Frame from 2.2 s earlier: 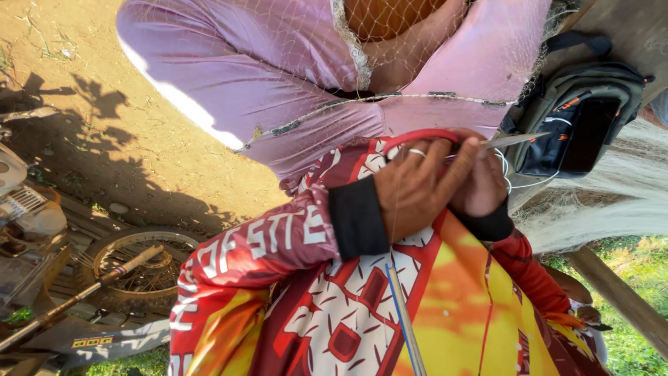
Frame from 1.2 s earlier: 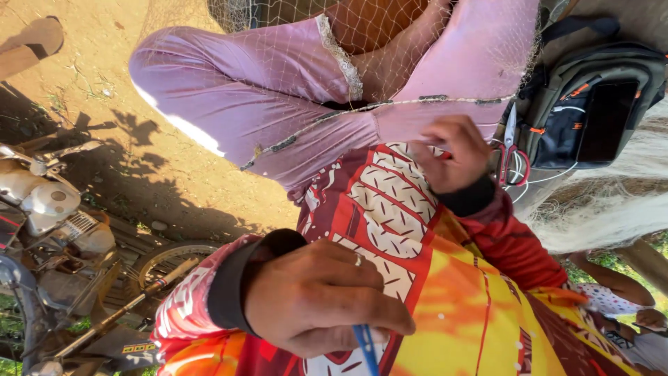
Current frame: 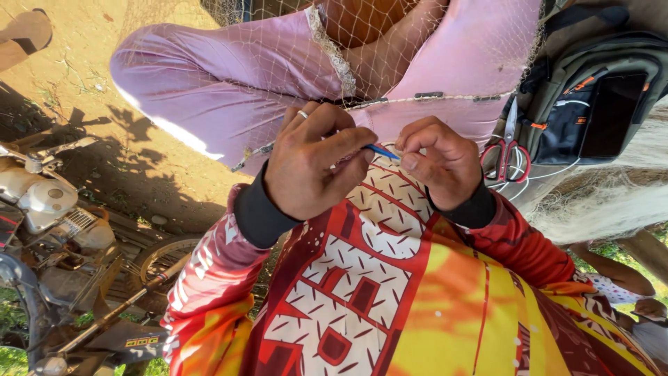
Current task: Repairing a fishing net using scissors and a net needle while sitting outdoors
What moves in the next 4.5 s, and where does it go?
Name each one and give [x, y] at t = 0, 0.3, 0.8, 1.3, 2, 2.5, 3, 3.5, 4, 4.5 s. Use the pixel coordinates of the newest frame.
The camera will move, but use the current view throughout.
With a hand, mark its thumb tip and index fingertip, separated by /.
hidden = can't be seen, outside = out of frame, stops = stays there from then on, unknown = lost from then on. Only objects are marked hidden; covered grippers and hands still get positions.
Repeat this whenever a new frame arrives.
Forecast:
blue net needle: [350, 143] [362, 141] [379, 138] [379, 144] [238, 109] [80, 242] [151, 264] [334, 173] [336, 150] [353, 150]
left hand: [368, 154]/[373, 136] [381, 154]/[380, 133] [394, 145]/[403, 117] [397, 154]/[404, 131] [253, 121]/[273, 106] [205, 262]/[99, 243] [128, 283]/[160, 264] [358, 184]/[366, 165] [360, 157]/[368, 139] [373, 150]/[367, 141]
right hand: [407, 160]/[409, 155] [399, 167]/[420, 160] [376, 154]/[399, 122] [369, 149]/[386, 119] [384, 165]/[402, 150] [385, 162]/[402, 149] [383, 161]/[390, 152] [402, 149]/[396, 154] stops

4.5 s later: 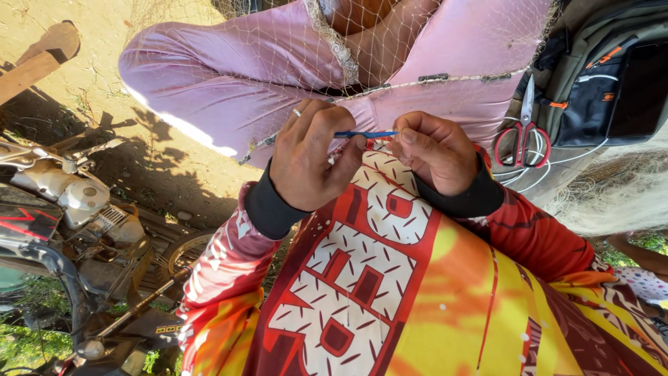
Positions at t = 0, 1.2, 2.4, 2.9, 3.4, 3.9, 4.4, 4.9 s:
blue net needle: [344, 135] [341, 132] [303, 182] [285, 188] [252, 128] [266, 105] [272, 106] [278, 98]
left hand: [363, 133]/[355, 124] [360, 131]/[356, 110] [326, 183]/[317, 141] [299, 189]/[310, 180] [269, 125]/[284, 108] [269, 100]/[287, 73] [273, 101]/[292, 71] [278, 81]/[297, 61]
right hand: [405, 132]/[399, 134] [407, 130]/[398, 133] [388, 127]/[390, 118] [390, 137]/[397, 134] [387, 152]/[393, 152] stops

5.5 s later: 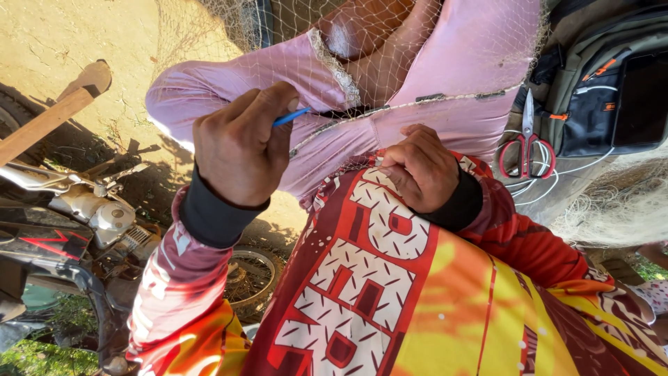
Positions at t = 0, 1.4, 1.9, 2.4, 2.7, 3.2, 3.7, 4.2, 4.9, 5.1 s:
blue net needle: [277, 122] [338, 173] [334, 170] [332, 169] [340, 170] [373, 174] [330, 233] [308, 185] [336, 179] [333, 190]
left hand: [279, 113]/[293, 91] [337, 169]/[341, 162] [332, 165]/[336, 160] [328, 166]/[334, 158] [338, 167]/[344, 159] [377, 182]/[385, 159] [330, 247]/[342, 235] [340, 192]/[337, 158] [357, 180]/[361, 174] [348, 190]/[361, 181]
right hand: [382, 166]/[389, 164] [403, 182]/[391, 183] [404, 177]/[393, 181] [400, 179]/[392, 181] [404, 179]/[393, 182] [418, 166]/[391, 164] [385, 170]/[397, 164] [384, 170]/[396, 162] [378, 159]/[382, 156] [381, 156]/[384, 153]

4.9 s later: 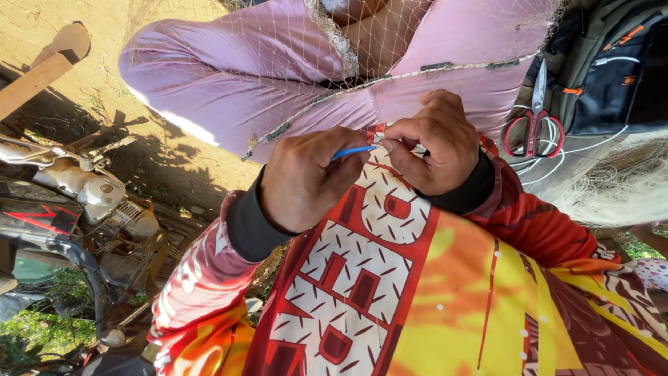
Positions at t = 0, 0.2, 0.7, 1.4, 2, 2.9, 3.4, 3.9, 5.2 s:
blue net needle: [336, 156] [333, 168] [323, 186] [303, 132] [313, 128] [317, 142] [338, 150] [369, 176] [586, 258]
left hand: [359, 157]/[365, 151] [350, 168]/[364, 158] [336, 188]/[354, 175] [308, 130]/[291, 124] [349, 121]/[356, 115] [348, 146]/[347, 145] [317, 136]/[311, 144] [352, 165]/[366, 143] [567, 263]/[631, 259]
right hand: [383, 134]/[387, 130] [386, 130]/[389, 127] [387, 129]/[390, 127] [398, 131]/[406, 132] [402, 137]/[405, 133] [362, 125]/[360, 125] [377, 139]/[371, 140] [385, 158]/[383, 165] [605, 279]/[634, 272]

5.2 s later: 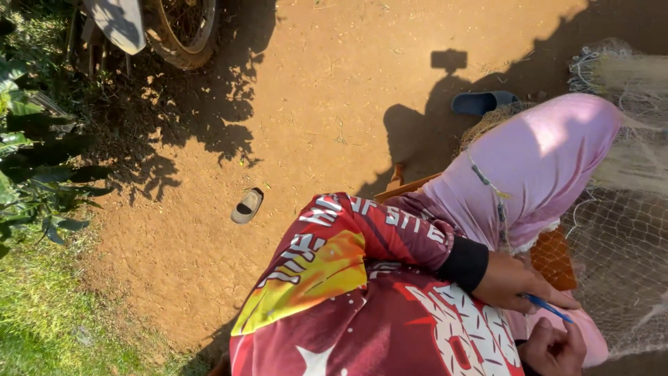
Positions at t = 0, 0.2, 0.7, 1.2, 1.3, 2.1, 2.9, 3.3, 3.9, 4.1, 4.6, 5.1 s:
blue net needle: [538, 302] [530, 304] [379, 229] [397, 235] [373, 213] [349, 154] [352, 253] [344, 203] [388, 228] [389, 229] [397, 243] [350, 177]
left hand: [522, 306]/[574, 306] [512, 305]/[517, 298] [372, 230]/[383, 220] [394, 243]/[400, 224] [383, 223]/[384, 190] [358, 153]/[348, 144] [352, 258]/[368, 238] [343, 207]/[356, 187] [379, 229]/[393, 216] [378, 230]/[395, 215] [386, 241]/[398, 232] [361, 182]/[363, 151]
right hand: [546, 326]/[568, 322] [550, 303]/[568, 306] [404, 176]/[419, 171] [391, 172]/[389, 166] [393, 164]/[392, 158] [402, 154]/[400, 154] [395, 139]/[394, 140] [388, 152]/[387, 142] [403, 177]/[407, 173] [405, 178]/[413, 177] [399, 183]/[402, 178] [411, 167]/[408, 165]

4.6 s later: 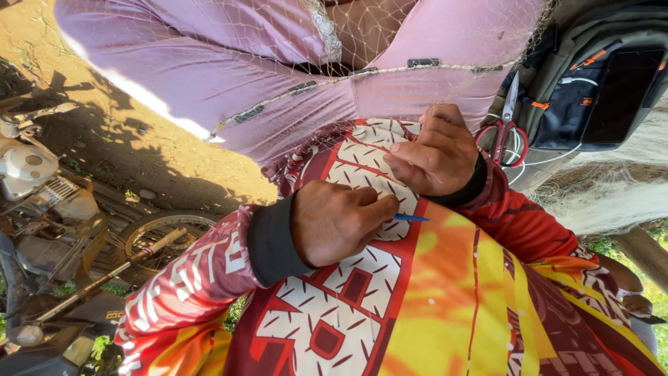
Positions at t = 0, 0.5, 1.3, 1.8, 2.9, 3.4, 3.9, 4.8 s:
blue net needle: [392, 217] [328, 153] [336, 124] [334, 119] [214, 172] [338, 225] [365, 167] [395, 143]
fishing net with weighted edge line: [371, 34] [371, 34] [371, 34] [371, 34] [371, 34] [371, 34] [371, 34] [363, 15]
left hand: [380, 217]/[393, 205] [342, 157]/[339, 122] [344, 126]/[346, 115] [326, 118]/[327, 116] [217, 181]/[224, 165] [333, 219]/[339, 210] [364, 180]/[365, 156] [285, 135]/[269, 104]
right hand: [389, 151]/[392, 145] [402, 130]/[398, 128] [395, 133]/[394, 130] [397, 128]/[395, 127] [364, 121]/[370, 118] [339, 148]/[350, 142] [374, 171]/[353, 150] [421, 128]/[391, 135]

